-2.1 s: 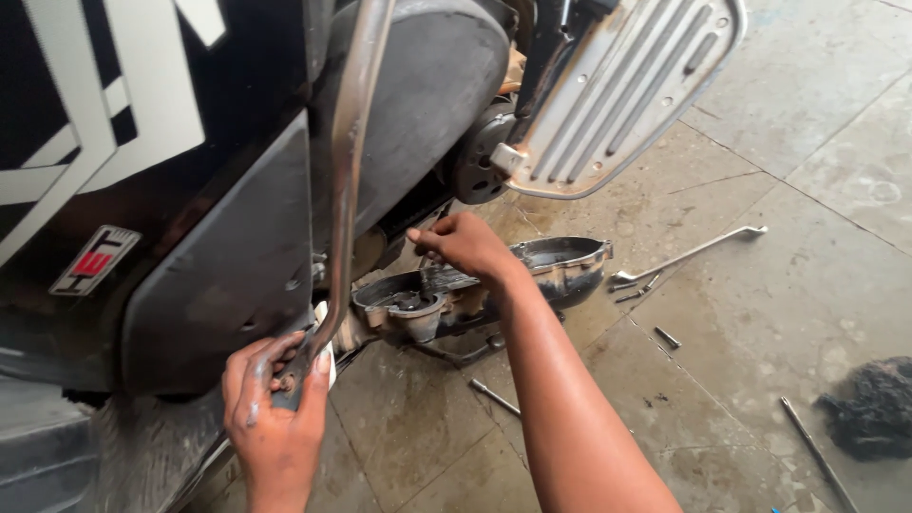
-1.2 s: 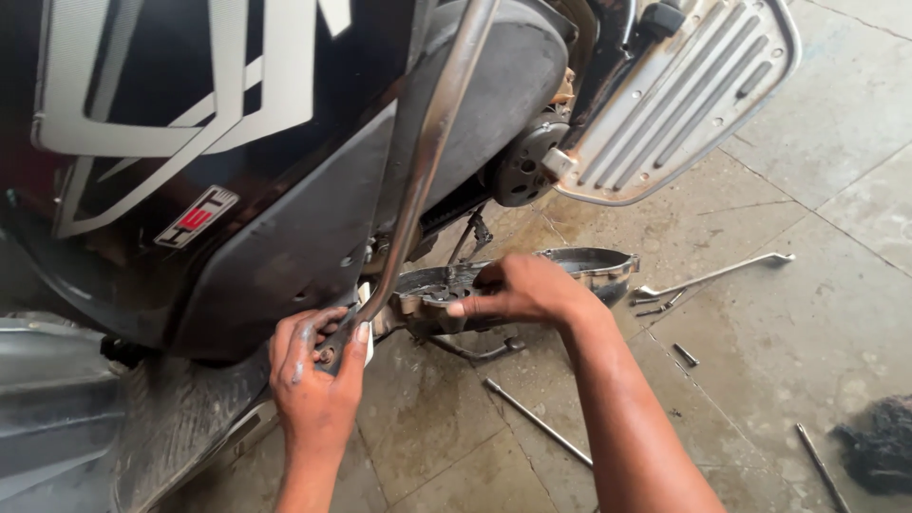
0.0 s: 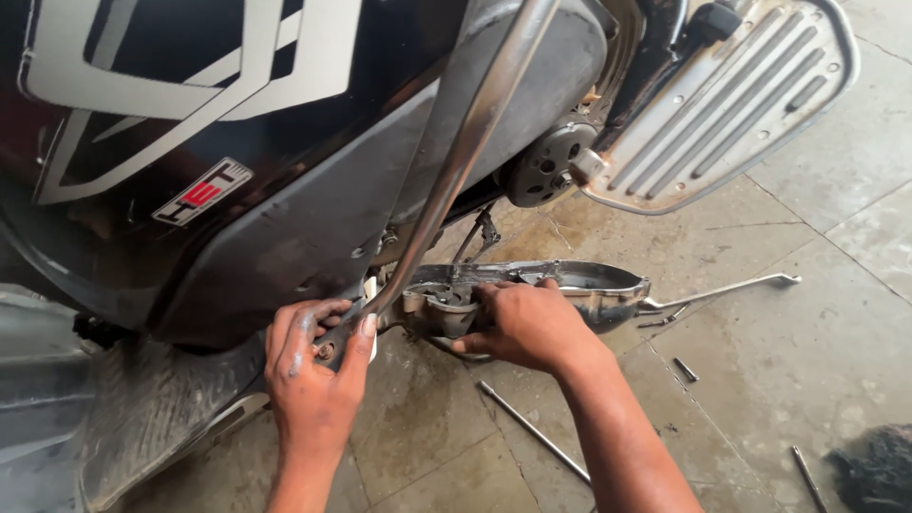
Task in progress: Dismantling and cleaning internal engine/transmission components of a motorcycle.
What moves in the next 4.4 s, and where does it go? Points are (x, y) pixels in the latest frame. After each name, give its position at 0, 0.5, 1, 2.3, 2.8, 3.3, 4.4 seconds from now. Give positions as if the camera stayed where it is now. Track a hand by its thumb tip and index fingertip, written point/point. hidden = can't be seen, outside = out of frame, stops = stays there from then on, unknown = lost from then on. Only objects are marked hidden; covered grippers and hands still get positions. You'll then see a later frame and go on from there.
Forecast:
metal transmission cover: (516, 299) (520, 302) (529, 292) (517, 390) (488, 406) (434, 436) (459, 406)
right hand: (457, 348)/(486, 299) (626, 322)/(624, 335) (629, 323)/(600, 329) (561, 456)/(539, 456) unknown

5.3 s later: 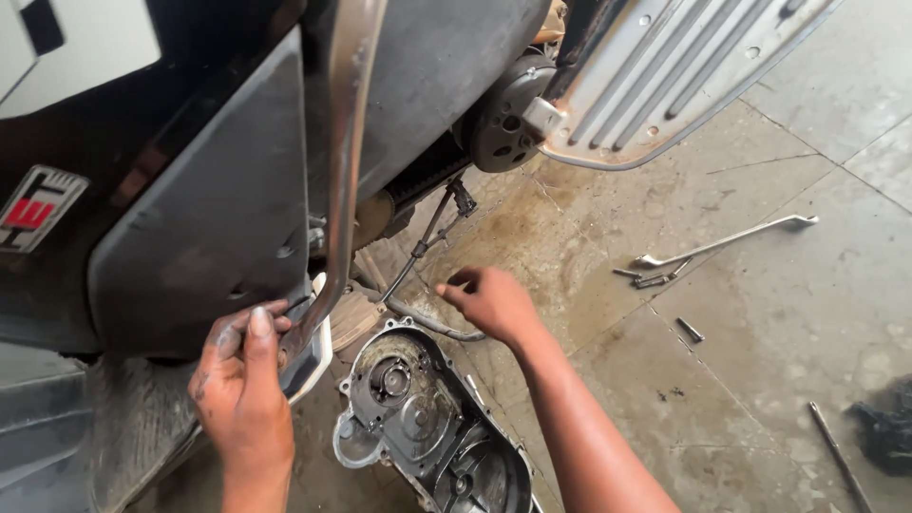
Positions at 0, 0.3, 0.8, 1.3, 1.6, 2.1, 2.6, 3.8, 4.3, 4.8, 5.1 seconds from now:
metal transmission cover: (432, 425) (432, 425) (432, 425) (432, 425) (432, 425) (418, 409) (383, 427) stops
left hand: (258, 317)/(278, 309) (271, 321)/(278, 315) (272, 327)/(279, 324) (275, 322)/(276, 317) (278, 313)/(280, 304) (282, 308)/(280, 300) (276, 311)/(290, 304) (278, 316)/(294, 314) (276, 318)/(290, 316) (285, 332)/(295, 331) (273, 338)/(283, 336)
right hand: (440, 287)/(454, 283) (506, 249)/(513, 257) (499, 249)/(502, 264) (504, 249)/(508, 266) (487, 258)/(492, 275) (421, 326)/(419, 342) (412, 371)/(405, 388) (498, 281)/(495, 304) (500, 275)/(496, 296) (359, 229)/(363, 210) (345, 232)/(345, 220)

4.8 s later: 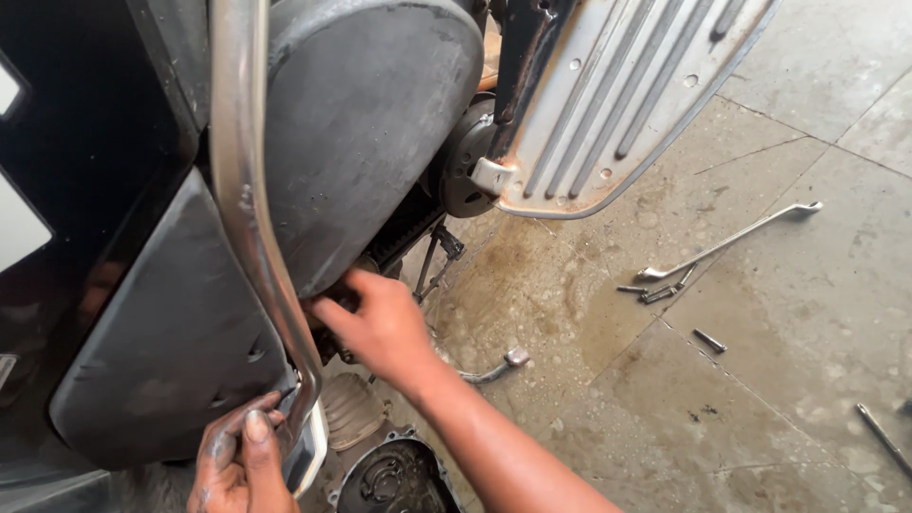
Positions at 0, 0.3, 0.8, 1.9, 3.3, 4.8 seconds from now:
left hand: (252, 419)/(267, 412) (245, 423)/(259, 415) (265, 414)/(270, 405) (252, 400)/(253, 393) (226, 419)/(229, 426) (229, 425)/(231, 429)
right hand: (314, 303)/(321, 279) (304, 306)/(306, 290) (315, 319)/(334, 284) (474, 311)/(484, 331) (493, 308)/(497, 321) (496, 305)/(499, 320)

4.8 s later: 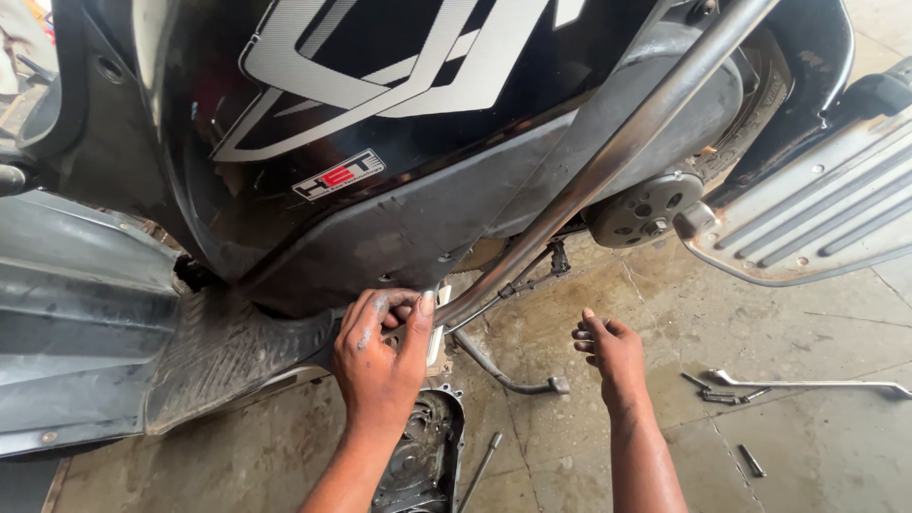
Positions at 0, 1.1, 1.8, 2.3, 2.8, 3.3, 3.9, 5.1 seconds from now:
left hand: (428, 299)/(418, 304) (423, 284)/(415, 289) (813, 341)/(812, 280) outside outside outside (888, 377)/(856, 373) outside
right hand: (588, 313)/(580, 327) (599, 316)/(591, 332) outside outside outside outside outside/(897, 442) outside

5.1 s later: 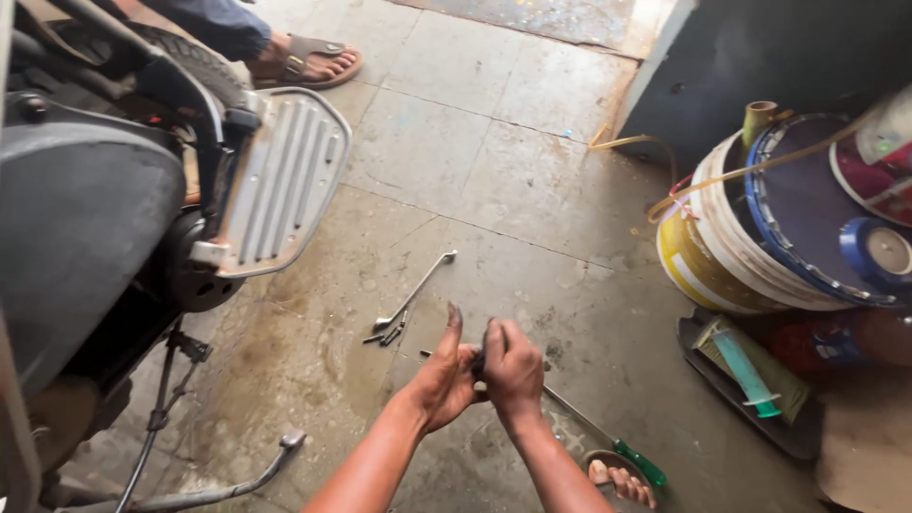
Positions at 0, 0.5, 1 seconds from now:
black cleaning rag: (480, 363) (469, 364) (500, 341)
left hand: (448, 308)/(509, 361) (451, 316)/(490, 336) (446, 363)/(425, 370)
right hand: (491, 321)/(491, 331) (485, 328)/(489, 335) (515, 321)/(527, 311)

